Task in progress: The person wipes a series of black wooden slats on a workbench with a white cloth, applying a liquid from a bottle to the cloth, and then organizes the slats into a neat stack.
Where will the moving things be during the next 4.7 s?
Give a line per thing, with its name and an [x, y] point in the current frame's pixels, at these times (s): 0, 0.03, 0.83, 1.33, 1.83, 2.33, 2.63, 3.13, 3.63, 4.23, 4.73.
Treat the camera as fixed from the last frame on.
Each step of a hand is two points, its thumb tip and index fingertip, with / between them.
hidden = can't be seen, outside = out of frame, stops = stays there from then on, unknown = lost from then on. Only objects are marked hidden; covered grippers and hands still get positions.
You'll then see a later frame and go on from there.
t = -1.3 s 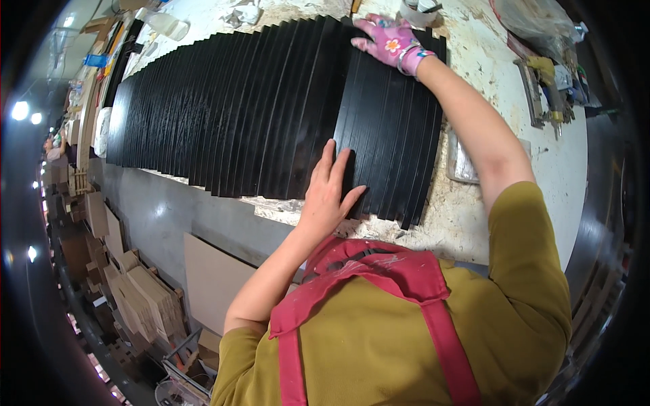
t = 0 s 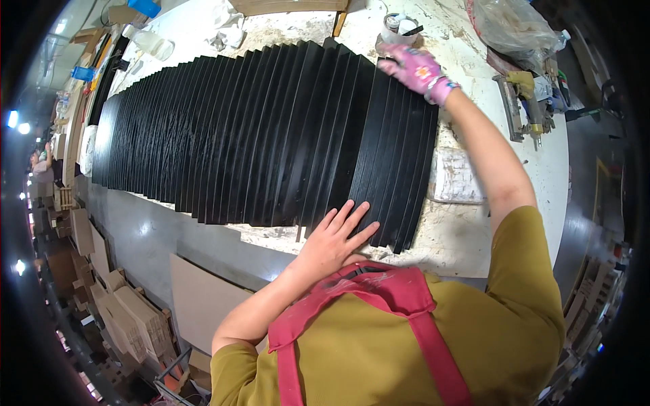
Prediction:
bunch of black wooden slats: [381, 150] [381, 151] [377, 147] [371, 149] [365, 152] [367, 153] [367, 152] [365, 157] stops
plastic-wrapped whitish block: [460, 177] [460, 177] [460, 177] [460, 177] [460, 177] [475, 181] [478, 180] [472, 176] stops
left hand: [364, 254]/[374, 219] [364, 254]/[376, 222] [359, 260]/[371, 222] [393, 258]/[417, 226] [378, 259]/[397, 220] [381, 255]/[411, 231] [390, 252]/[415, 231] [348, 246]/[335, 213] [307, 227]/[284, 204] [280, 227]/[260, 202] [296, 237]/[272, 215]
right hand: [379, 63]/[381, 46] [373, 71]/[375, 54] [381, 42]/[384, 19] [403, 59]/[414, 54] [410, 58]/[417, 50] [439, 202]/[444, 150] [442, 206]/[441, 154] [388, 70]/[390, 40] [297, 62]/[309, 35] [282, 64]/[289, 37] [416, 76]/[414, 53]

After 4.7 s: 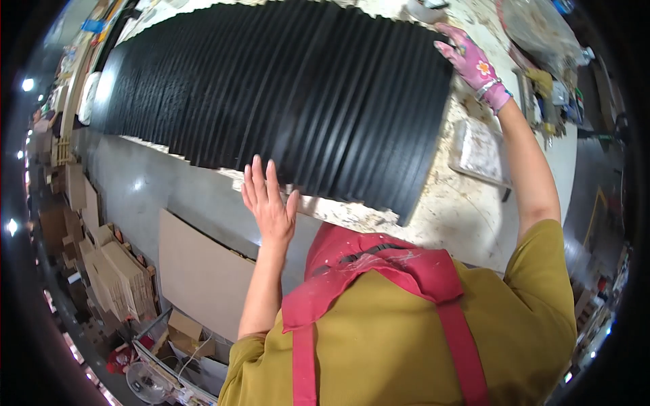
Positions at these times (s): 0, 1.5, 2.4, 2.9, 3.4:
bunch of black wooden slats: [371, 117] [377, 109] [373, 96] stops
left hand: [291, 189]/[269, 162] [405, 217]/[417, 195] [332, 183]/[309, 147] [301, 183]/[271, 153] [201, 234]/[197, 226]
right hand: [438, 47]/[438, 27] [477, 186]/[482, 124] [435, 167]/[437, 109] [424, 149]/[421, 106] [236, 125]/[231, 86]

